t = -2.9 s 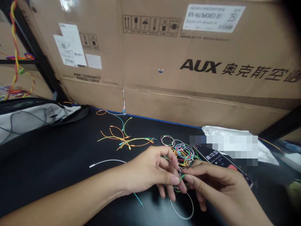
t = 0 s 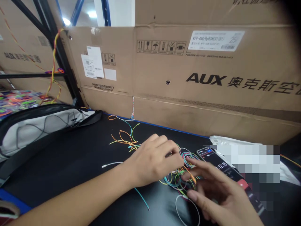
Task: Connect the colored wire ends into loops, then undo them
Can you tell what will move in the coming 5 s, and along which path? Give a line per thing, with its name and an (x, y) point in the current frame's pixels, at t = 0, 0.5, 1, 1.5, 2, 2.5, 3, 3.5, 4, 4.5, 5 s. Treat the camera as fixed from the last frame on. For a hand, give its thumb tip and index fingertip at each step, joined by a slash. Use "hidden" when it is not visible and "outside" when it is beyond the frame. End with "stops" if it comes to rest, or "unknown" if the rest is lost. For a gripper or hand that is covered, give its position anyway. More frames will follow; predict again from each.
orange wire with screw clasp: (186, 168) (188, 172) (193, 166) (196, 158) (198, 172) (191, 176) (193, 178) (190, 171) (190, 172) (187, 174) (188, 175)
left hand: (176, 156)/(176, 164) (177, 162)/(174, 173) (182, 166)/(181, 174) (181, 174)/(187, 176) (207, 215)/(200, 220) outside outside (206, 207)/(189, 204) (204, 199)/(187, 189) (199, 190)/(185, 182) (198, 192)/(184, 182)
right hand: (187, 184)/(187, 162) (192, 179)/(186, 176) (202, 165)/(200, 173) (223, 152)/(220, 159) (206, 157)/(209, 167) (200, 166)/(200, 158) (199, 167)/(201, 169) (200, 168)/(207, 167) (206, 190)/(219, 187) (195, 192)/(204, 193) (196, 190)/(207, 195)

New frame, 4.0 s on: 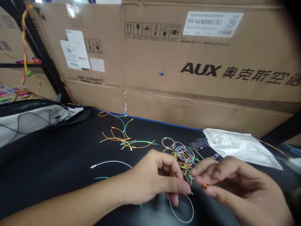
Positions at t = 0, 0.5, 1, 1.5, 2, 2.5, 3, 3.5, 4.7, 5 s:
orange wire with screw clasp: (183, 171) (181, 173) (181, 174) (183, 176) (184, 179) (195, 204) (198, 171) (200, 179) (190, 193) (190, 195)
left hand: (198, 199)/(180, 187) (193, 188)/(178, 180) (192, 189)/(177, 180) (190, 191)/(178, 183) (190, 186)/(178, 185) (187, 178)/(177, 180) (183, 169)/(181, 172) (192, 175)/(190, 180) (198, 197)/(179, 194) (197, 203)/(175, 195)
right hand: (200, 186)/(213, 182) (189, 189)/(198, 190) (190, 188)/(201, 192) (188, 185)/(196, 193) (186, 184)/(192, 189) (191, 170)/(200, 173) (216, 146)/(219, 149) (207, 151)/(213, 153) (200, 197)/(203, 194) (193, 200)/(198, 197)

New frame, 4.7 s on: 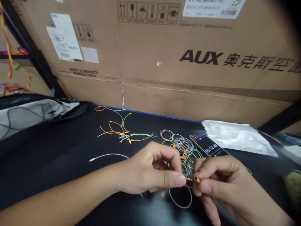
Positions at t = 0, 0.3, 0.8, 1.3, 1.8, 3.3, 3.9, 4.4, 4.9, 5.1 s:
orange wire with screw clasp: (189, 180) (189, 182) (186, 181) (183, 177) (181, 176) (179, 181) (191, 199) (197, 177) (180, 169) (180, 169)
left hand: (197, 183)/(177, 182) (196, 189)/(173, 183) (190, 193)/(170, 181) (185, 189)/(170, 182) (185, 186)/(170, 180) (182, 166)/(180, 169) (192, 179)/(189, 181) (184, 162)/(182, 162) (184, 164)/(181, 165) (186, 165)/(186, 173)
right hand: (198, 183)/(202, 181) (192, 187)/(197, 184) (187, 191)/(193, 187) (190, 180)/(178, 181) (183, 177)/(179, 181) (178, 179)/(187, 177) (178, 178)/(173, 171) (185, 159)/(184, 164) stops

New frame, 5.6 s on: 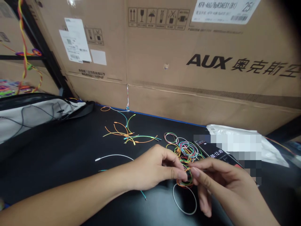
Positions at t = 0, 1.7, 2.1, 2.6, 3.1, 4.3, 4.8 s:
orange wire with screw clasp: (185, 178) (187, 173) (184, 156) (185, 157) hidden hidden hidden
lime green wire with screw clasp: (143, 136) (143, 136) (143, 136) (152, 126) (192, 154) (191, 145) (220, 174)
left hand: (197, 179)/(187, 181) (192, 178)/(183, 173) (143, 134)/(148, 133) (144, 126)/(152, 127) (176, 149)/(179, 156) (174, 147)/(168, 144) (180, 154)/(170, 148)

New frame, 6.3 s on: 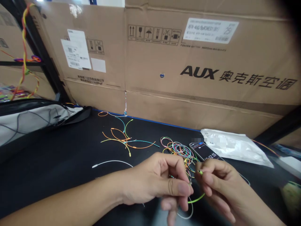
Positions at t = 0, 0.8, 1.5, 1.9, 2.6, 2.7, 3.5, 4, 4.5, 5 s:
lime green wire with screw clasp: (195, 200) (190, 194) (188, 191) (184, 188) (184, 184) (186, 191) (184, 184) (185, 184) (183, 182) (178, 175)
left hand: (197, 192)/(183, 185) (201, 212)/(181, 191) (196, 210)/(178, 193) (181, 193)/(176, 194) (187, 173)/(189, 174) (190, 181)/(194, 178) (177, 171)/(178, 178) (186, 188)/(180, 183) (183, 187)/(181, 187) (179, 175)/(172, 168)
right hand: (200, 174)/(205, 184) (189, 204)/(200, 202) (185, 199)/(195, 208) (182, 189)/(187, 200) (189, 177)/(195, 186) (188, 177)/(194, 189) (186, 180)/(183, 177) (183, 184)/(185, 186) (185, 179)/(184, 187) (186, 174)/(185, 179)

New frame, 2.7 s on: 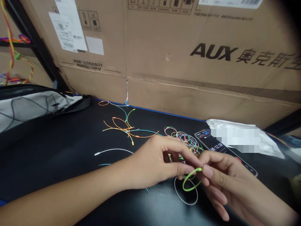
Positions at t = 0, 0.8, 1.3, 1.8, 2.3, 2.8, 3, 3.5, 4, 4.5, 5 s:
lime green wire with screw clasp: (192, 180) (190, 172) (190, 172) (188, 170) (183, 164) (177, 157) hidden hidden hidden hidden hidden
teal wire with screw clasp: (106, 164) (106, 164) (106, 164) (106, 164) (106, 164) (106, 164) (106, 164) (118, 181) (139, 184) (136, 179) (137, 184)
left hand: (199, 171)/(204, 168) (184, 160)/(184, 167) (193, 177)/(186, 172) (189, 176)/(188, 176) (185, 164)/(177, 157) (134, 163)/(135, 157) (102, 183)/(105, 166) (93, 176)/(95, 182) (119, 191)/(122, 202) (112, 184)/(114, 173) (117, 189)/(121, 201)
right hand: (197, 166)/(202, 178) (194, 169)/(189, 166) (191, 173)/(192, 175) (192, 168)/(190, 176) (193, 163)/(191, 168) (186, 154)/(182, 149) (176, 180)/(169, 167) (146, 194)/(144, 189) (155, 177)/(152, 181) (160, 179)/(157, 181) (158, 181)/(149, 180)

